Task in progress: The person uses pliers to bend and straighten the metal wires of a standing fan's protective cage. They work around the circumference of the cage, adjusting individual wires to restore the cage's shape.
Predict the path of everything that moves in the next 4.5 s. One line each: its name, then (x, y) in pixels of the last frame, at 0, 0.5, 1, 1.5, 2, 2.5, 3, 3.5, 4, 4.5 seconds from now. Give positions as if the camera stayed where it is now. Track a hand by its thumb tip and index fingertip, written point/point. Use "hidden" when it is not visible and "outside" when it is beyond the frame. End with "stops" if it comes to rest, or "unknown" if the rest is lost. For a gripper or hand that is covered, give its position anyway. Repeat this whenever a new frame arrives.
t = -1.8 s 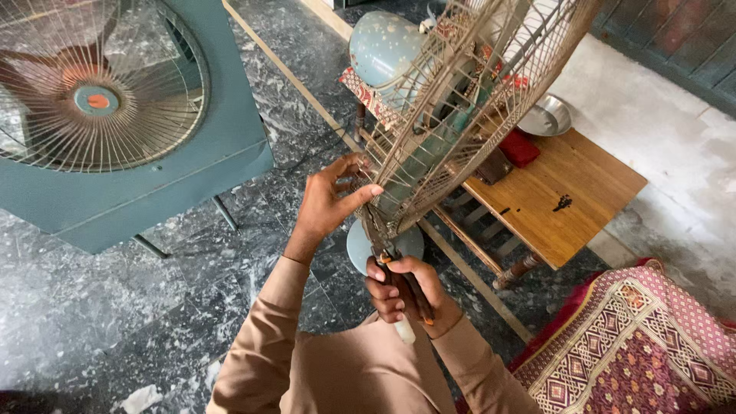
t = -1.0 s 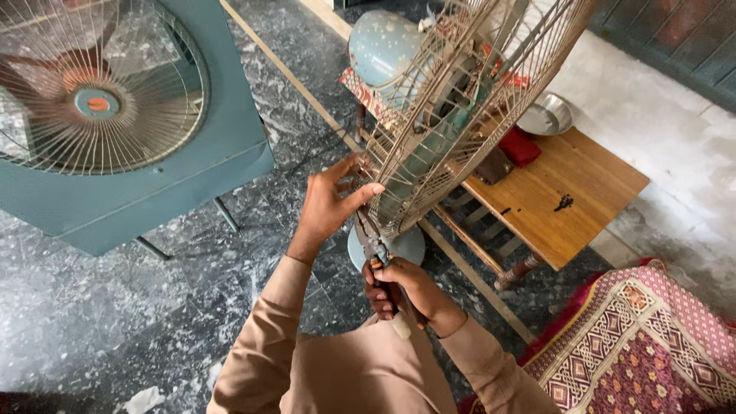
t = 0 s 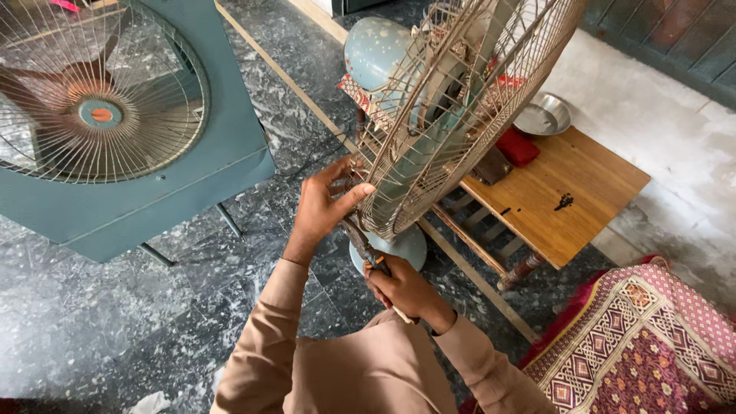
pliers with dark handles: (373, 260) (373, 261) (383, 273) (395, 243) (388, 226) (385, 222) (383, 224) (431, 201) (436, 179) (437, 176)
pedestal fan with wire cage and green blades: (454, 103) (455, 102) (456, 106) (445, 99) (434, 100) (428, 100) (428, 99) (426, 100) (430, 102) (427, 107)
left hand: (371, 188)/(354, 156) (371, 187)/(352, 153) (342, 180)/(327, 151) (295, 146)/(304, 136) (281, 136)/(286, 123) (303, 171)/(265, 138) (326, 188)/(281, 157) (322, 186)/(278, 158) (324, 196)/(282, 164) (325, 193)/(284, 163)
right hand: (369, 274)/(368, 278) (369, 276)/(366, 278) (381, 286)/(367, 276) (392, 257)/(382, 246) (382, 236)/(378, 229) (379, 231)/(375, 225) (379, 233)/(375, 224) (412, 199)/(425, 183) (411, 177)/(422, 177) (420, 175)/(427, 159)

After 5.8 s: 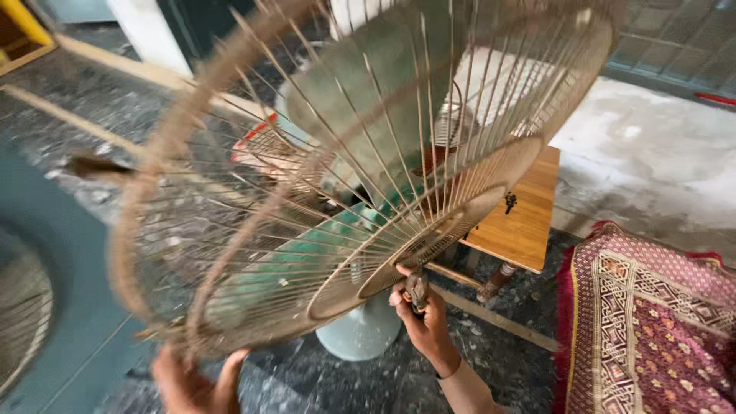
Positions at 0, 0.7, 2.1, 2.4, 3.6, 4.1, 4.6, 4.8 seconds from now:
pliers with dark handles: (416, 294) (387, 295) (393, 301) (388, 302) (281, 352) (286, 349) (316, 341) (314, 342)
pedestal fan with wire cage and green blades: (368, 184) (355, 230) (334, 233) (331, 247) (314, 277) (315, 280) (321, 275) (321, 276)
left hand: (246, 350)/(180, 333) (201, 303)/(181, 281) (228, 316)/(191, 309) (249, 321)/(208, 318) (268, 331)/(219, 334) (269, 333)/(217, 335) (248, 356)/(239, 337) (269, 350)/(259, 325)
right hand: (399, 295)/(400, 268) (370, 303)/(372, 262) (383, 304)/(394, 283) (377, 303)/(388, 282) (273, 369)/(273, 369) (283, 361)/(281, 338) (305, 346)/(308, 322) (305, 348)/(308, 323)

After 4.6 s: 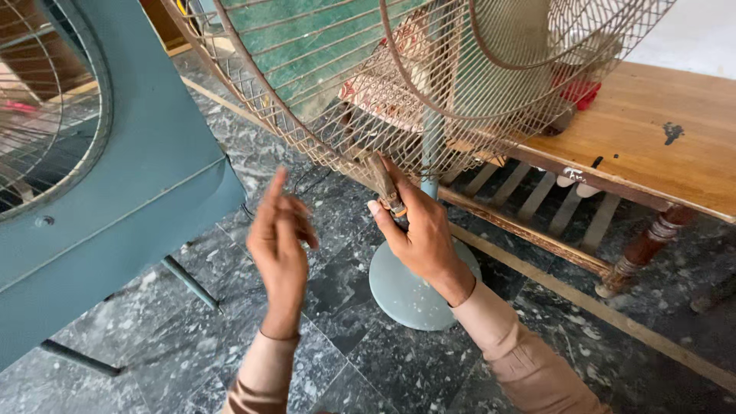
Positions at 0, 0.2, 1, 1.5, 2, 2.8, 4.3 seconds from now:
pliers with dark handles: (391, 197) (388, 196) (384, 200) (380, 205) (335, 235) (339, 224) (338, 215)
pedestal fan with wire cage and green blades: (420, 52) (419, 51) (410, 54) (407, 52) (408, 47) (409, 54) (401, 58)
left hand: (285, 203)/(278, 167) (316, 209)/(309, 173) (317, 206)/(306, 171) (300, 112)/(216, 54) (297, 108)/(227, 55) (298, 117)/(228, 62) (288, 112)/(222, 59)
right hand: (372, 203)/(384, 155) (372, 206)/(383, 156) (368, 209)/(377, 160) (363, 211)/(370, 173) (326, 251)/(314, 241) (331, 235)/(317, 240) (325, 228)/(339, 237)

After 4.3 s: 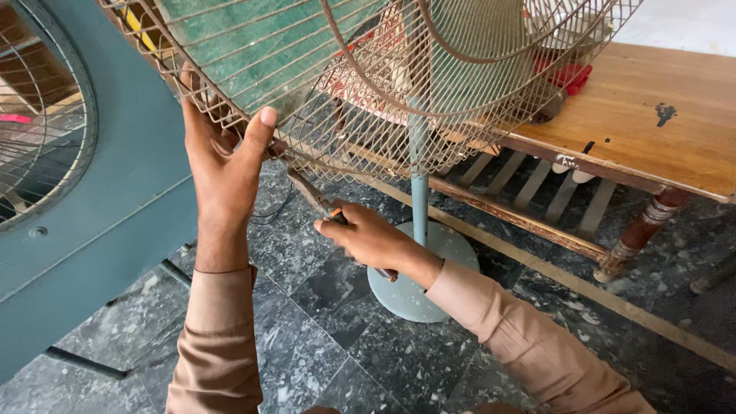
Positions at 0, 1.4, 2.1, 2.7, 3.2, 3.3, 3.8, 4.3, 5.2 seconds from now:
pliers with dark handles: (329, 212) (369, 225) (498, 169) (494, 164) (502, 164) (501, 165) (492, 165) (489, 170) (457, 240)
pedestal fan with wire cage and green blades: (379, 48) (372, 61) (370, 68) (381, 102) (377, 118) (368, 119) (366, 126) (375, 129) (368, 141)
left hand: (268, 111)/(198, 60) (257, 112)/(194, 65) (241, 108)/(195, 66) (212, 136)/(205, 108) unknown
right hand: (317, 225)/(332, 234) (366, 240)/(366, 232) (477, 170)/(492, 138) (474, 169)/(482, 144) (479, 169)/(482, 156) (478, 169)/(481, 155) (471, 167)/(475, 154) (467, 173)/(471, 154) (452, 235)/(460, 197)

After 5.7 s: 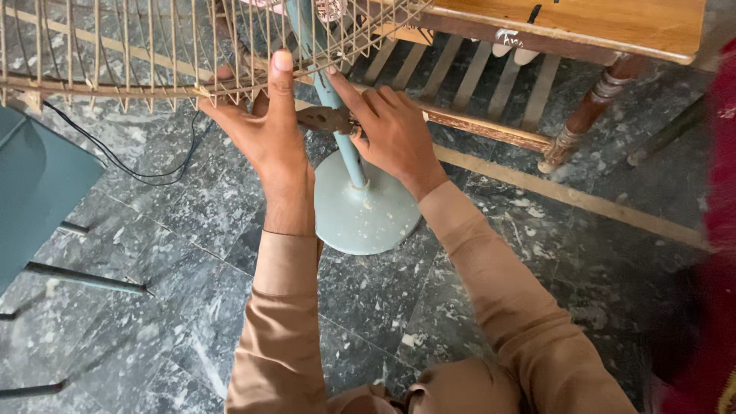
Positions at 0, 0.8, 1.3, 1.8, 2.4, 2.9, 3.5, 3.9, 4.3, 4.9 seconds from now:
pliers with dark handles: (339, 122) (346, 136) (413, 129) (379, 170) (365, 147) (359, 137) (358, 131) (359, 126) (356, 127) (360, 121)
pedestal fan with wire cage and green blades: (213, 23) (223, 19) (227, 12) outside outside outside outside outside outside outside
right hand: (352, 129)/(335, 72) (359, 149)/(351, 115) (393, 168)/(386, 124) (371, 195)/(363, 187) (359, 178)/(354, 171) (355, 160)/(359, 159) (358, 156)/(361, 145) (360, 152)/(367, 156) (351, 149)/(354, 160) (352, 140)/(355, 153)

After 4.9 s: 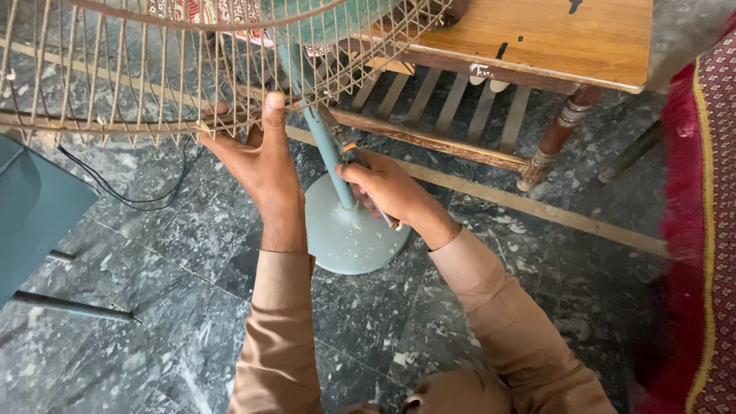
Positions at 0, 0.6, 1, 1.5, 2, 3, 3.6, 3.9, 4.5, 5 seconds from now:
pliers with dark handles: (347, 151) (363, 137) (369, 130) (371, 126) (442, 149) (479, 60) (470, 68) (471, 67) (474, 77) (473, 79)
pedestal fan with wire cage and green blades: (228, 32) (224, 30) (225, 27) (225, 20) (225, 13) outside outside outside outside outside
left hand: (275, 103)/(221, 106) (271, 102)/(208, 103) (270, 103)/(215, 105) (267, 111)/(212, 109) (260, 114)/(191, 109) (202, 111)/(178, 89) (183, 120)/(187, 113) (195, 122)/(193, 108) (344, 138)/(307, 135) (423, 90)/(451, 33)
right hand: (341, 168)/(344, 179) (365, 163)/(385, 148) (375, 165)/(399, 137) (378, 167)/(399, 134) (434, 174)/(425, 158) (466, 45)/(455, 47) (429, 73)/(432, 71) (437, 68)/(436, 72) (444, 73)/(440, 79) (440, 77)/(432, 71)

